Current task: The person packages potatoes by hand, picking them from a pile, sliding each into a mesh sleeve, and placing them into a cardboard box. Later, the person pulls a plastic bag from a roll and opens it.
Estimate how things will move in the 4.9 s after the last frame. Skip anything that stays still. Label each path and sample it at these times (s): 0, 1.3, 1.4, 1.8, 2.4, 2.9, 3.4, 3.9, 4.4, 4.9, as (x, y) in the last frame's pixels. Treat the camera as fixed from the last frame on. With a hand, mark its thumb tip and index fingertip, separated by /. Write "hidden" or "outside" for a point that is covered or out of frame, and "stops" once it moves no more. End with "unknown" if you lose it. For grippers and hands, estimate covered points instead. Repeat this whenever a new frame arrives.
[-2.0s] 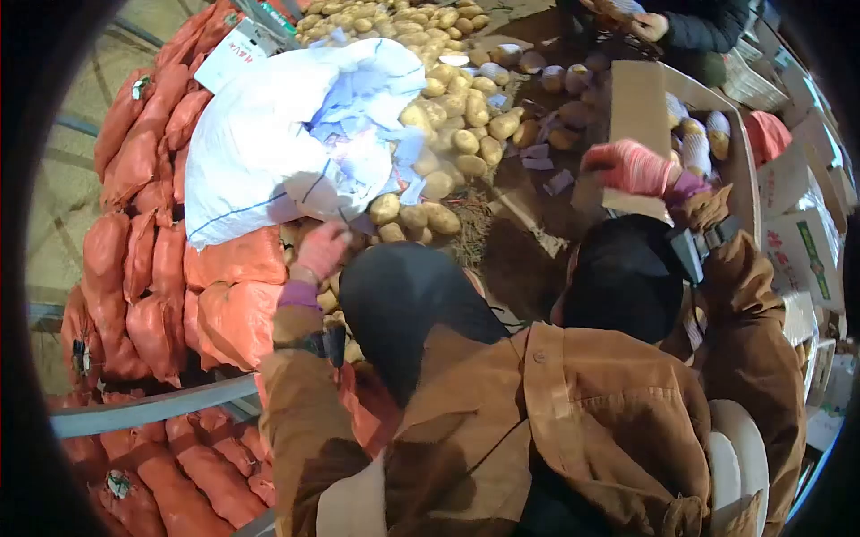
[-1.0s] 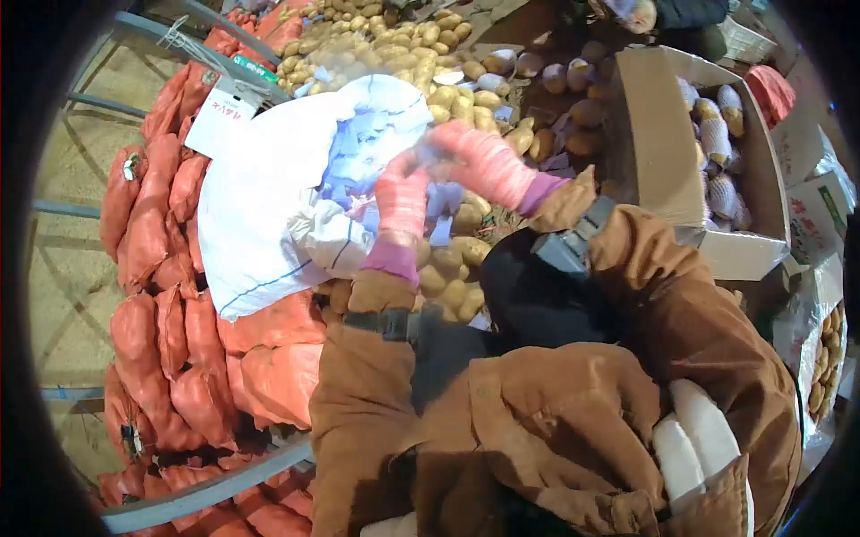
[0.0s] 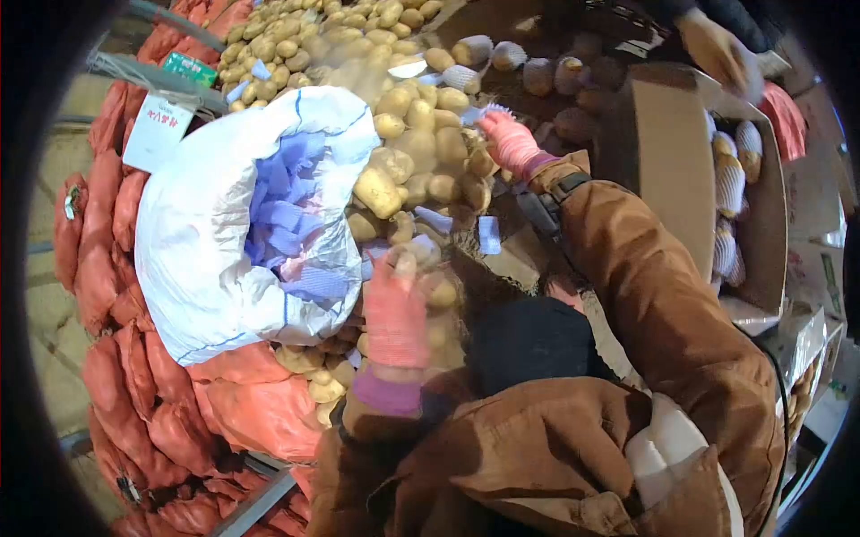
purple foam mesh sleeve: (484, 115) (734, 220) hidden hidden hidden hidden hidden hidden hidden hidden
purple foam mesh sleeve: (489, 234) (489, 234) (489, 234) (472, 232) (438, 229) (526, 163) (454, 210) (564, 255) (723, 155) hidden
yellow potato: hidden (506, 203) (506, 203) (506, 203) hidden hidden (466, 197) (574, 266) (717, 166) hidden
left hand: (410, 259)/(413, 249) (310, 333)/(316, 324) (309, 330)/(312, 317) (335, 308)/(336, 290) (418, 246)/(419, 241) (402, 243)/(412, 243) (421, 231)/(440, 227) (536, 343)/(527, 337) (367, 292)/(361, 261) (315, 259)/(324, 245)
right hand: (494, 144)/(478, 124) (735, 237)/(760, 205) (712, 225)/(730, 193) (481, 246)/(479, 245) (428, 249)/(421, 227) (507, 182)/(507, 165) (500, 183)/(457, 180) (585, 285)/(604, 208) (680, 207)/(694, 173) (438, 226)/(431, 219)

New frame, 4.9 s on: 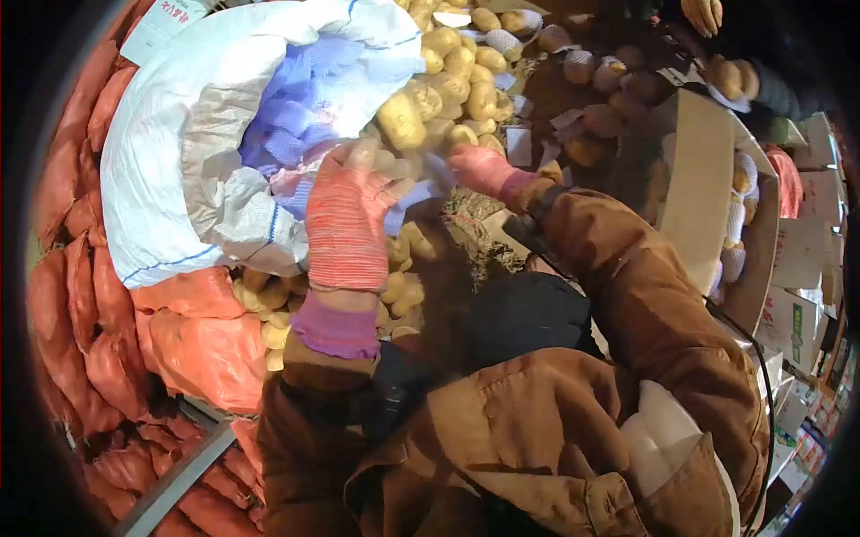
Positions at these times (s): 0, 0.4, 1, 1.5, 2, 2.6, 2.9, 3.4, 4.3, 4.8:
purple foam mesh sleeve: (438, 169) (443, 165) (513, 128) (519, 137) (524, 144) (506, 146) (496, 171) (620, 223) hidden hidden
yellow potato: (586, 150) (586, 150) (586, 150) (586, 150) (586, 150) (511, 170) (545, 156) (602, 205) hidden hidden
left hand: (362, 151)/(370, 142) (416, 165)/(399, 152) (449, 170)/(458, 186) (466, 174)/(471, 178) (443, 185)/(448, 182) (443, 183)/(447, 180) (499, 196)/(516, 202) (605, 283)/(603, 276) (434, 186)/(437, 175) (476, 233)/(472, 221)
right hand: (457, 173)/(450, 165) (446, 155)/(445, 134) (537, 126)/(534, 112) (562, 153)/(568, 137) (547, 147)/(544, 135) (512, 180)/(524, 155) (614, 174)/(553, 150) (647, 276)/(692, 207) (499, 181)/(500, 172) (512, 214)/(509, 204)

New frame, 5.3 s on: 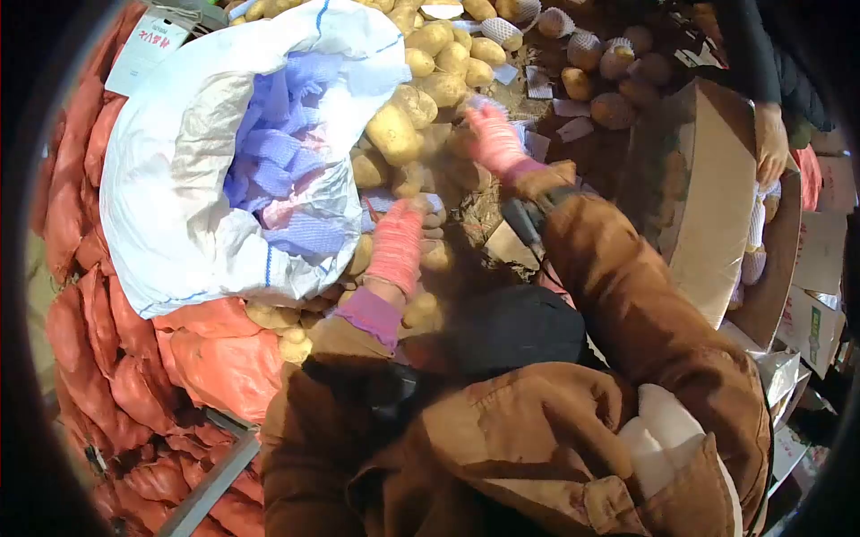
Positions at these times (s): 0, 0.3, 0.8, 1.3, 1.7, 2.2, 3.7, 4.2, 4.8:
purple foam mesh sleeve: (482, 106) (519, 130) (574, 224) hidden hidden hidden hidden hidden hidden
yellow potato: hidden (452, 138) (605, 225) hidden hidden hidden hidden hidden hidden
purple foam mesh sleeve: hidden hidden hidden (538, 216) (509, 131) (446, 201) (422, 249) (785, 290) hidden
large yellow potato: (394, 133) (394, 133) (394, 133) (394, 133) (394, 133) (394, 133) (514, 250) (779, 261) hidden
purple foam mesh sleeve: (425, 203) (425, 203) (425, 203) (425, 203) (425, 203) (425, 203) hidden hidden (400, 223)
left hand: (424, 200)/(431, 205) (417, 196)/(427, 198) (559, 253)/(546, 233) (327, 350)/(327, 314) (357, 262)/(365, 257) (425, 219)/(429, 206) (372, 218)/(388, 208) (478, 294)/(455, 254) (333, 222)/(331, 207)
right hand: (475, 141)/(470, 113) (459, 130)/(467, 120) (596, 230)/(632, 169) (624, 230)/(630, 198) (514, 141)/(515, 138) (458, 184)/(446, 167) (562, 295)/(524, 205) (768, 294)/(798, 270) (426, 218)/(417, 206)

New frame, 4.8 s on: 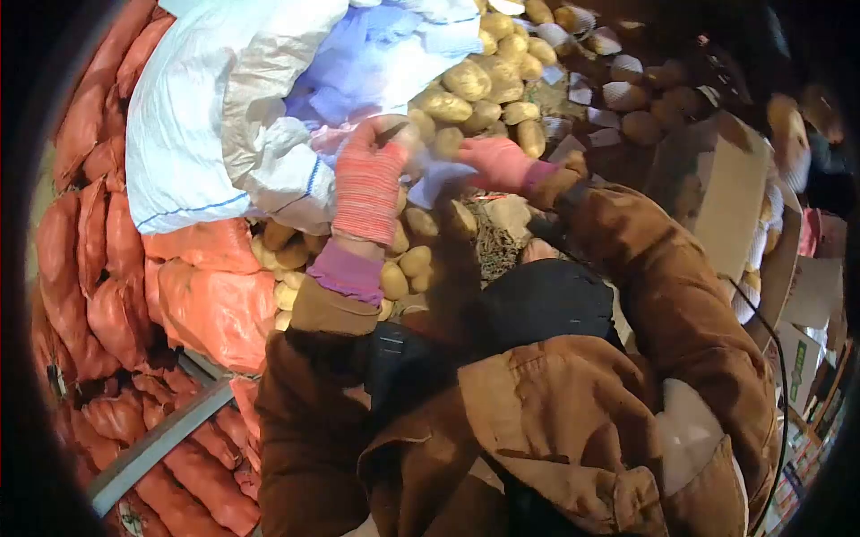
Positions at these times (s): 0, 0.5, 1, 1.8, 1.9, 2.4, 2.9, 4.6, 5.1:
purple foam mesh sleeve: (438, 180) (477, 171) (495, 42) (487, 147) (510, 138) (685, 271) hidden hidden hidden
yellow potato: hidden hidden hidden (550, 151) (569, 171) (702, 293) hidden hidden hidden
purple foam mesh sleeve: hidden hidden hidden hidden hidden hidden hidden (494, 104) (552, 176)
yellow potato: hidden hidden hidden hidden hidden hidden (495, 96) (502, 83) (639, 241)
left hand: (408, 136)/(407, 124) (461, 154)/(465, 157) (428, 143)/(433, 152) (457, 144)/(487, 141) (517, 149)/(512, 135) (672, 347)/(685, 331) (368, 117)/(368, 111) (438, 140)/(449, 144) (540, 183)/(533, 184)
right hand: (470, 175)/(463, 163) (480, 156)/(473, 148) (501, 74)/(490, 43) (570, 156)/(553, 110) (566, 203)/(592, 120) (673, 307)/(699, 237) (652, 212)/(650, 185) (526, 82)/(503, 78) (595, 230)/(613, 148)

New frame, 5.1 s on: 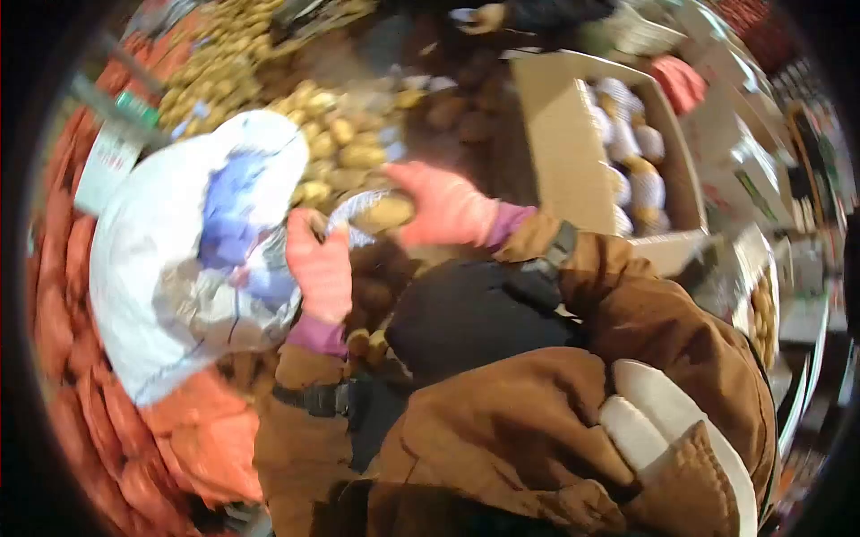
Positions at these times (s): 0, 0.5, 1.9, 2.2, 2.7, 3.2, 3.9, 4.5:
purple foam mesh sleeve: (351, 216) (642, 218) hidden hidden hidden hidden hidden hidden
yellow potato: (383, 213) (641, 213) hidden hidden hidden hidden hidden hidden
purple foam mesh sleeve: hidden hidden (335, 254) (326, 159) (315, 223) (338, 198) (614, 138) hidden
yellow potato: hidden hidden hidden hidden (324, 202) (367, 198) (614, 135) hidden
purple foam mesh sleeve: hidden hidden hidden hidden hidden hidden (449, 225) (421, 197)
left hand: (345, 226)/(342, 229) (321, 250)/(315, 238) (327, 255)/(332, 253) (292, 248)/(297, 250) (295, 244)/(306, 243) (343, 217)/(327, 204) (308, 238)/(302, 228) (306, 246)/(307, 241)
right hand: (401, 229)/(387, 168) (634, 220)/(634, 210) (334, 239)/(326, 232) (336, 180)/(329, 164) (336, 189)/(321, 195) (386, 223)/(371, 156) (619, 153)/(617, 135) (440, 201)/(438, 193)

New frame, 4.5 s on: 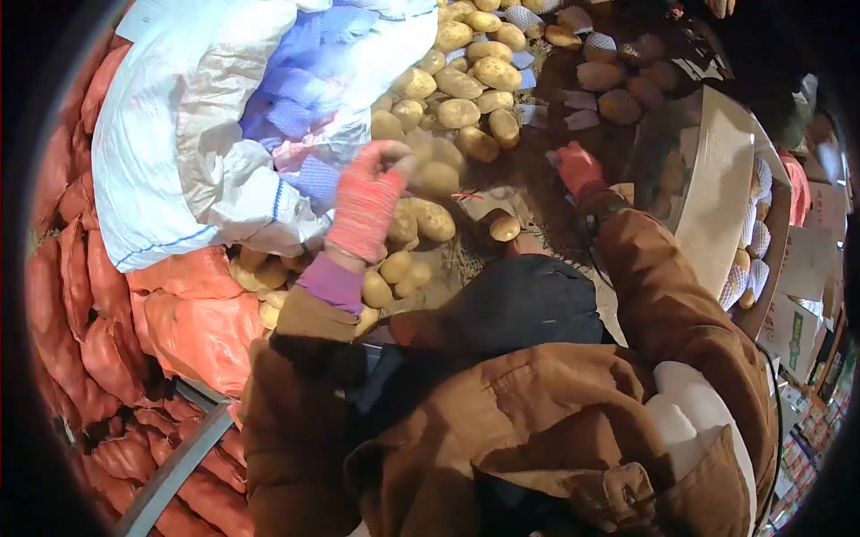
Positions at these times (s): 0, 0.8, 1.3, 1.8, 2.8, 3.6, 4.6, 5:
purple foam mesh sleeve: (554, 158) (460, 163) (524, 38) (583, 226) (808, 314) hidden hidden hidden
yellow potato: hidden hidden (492, 48) (570, 146) (785, 271) hidden hidden hidden
purple foam mesh sleeve: hidden hidden hidden hidden hidden (538, 117) (507, 151) (460, 209)
left hand: (412, 163)/(413, 154) (431, 166)/(436, 156) (416, 150)/(419, 145) (505, 150)/(530, 141) (549, 228)/(546, 179) (308, 182)/(308, 165) (447, 190)/(446, 185) (452, 209)/(452, 204)
right hand: (557, 164)/(557, 153) (464, 132)/(462, 120) (506, 78)/(508, 71) (632, 169)/(557, 122) (759, 281)/(788, 267) (545, 160)/(541, 149) (518, 146)/(510, 127) (474, 188)/(464, 184)

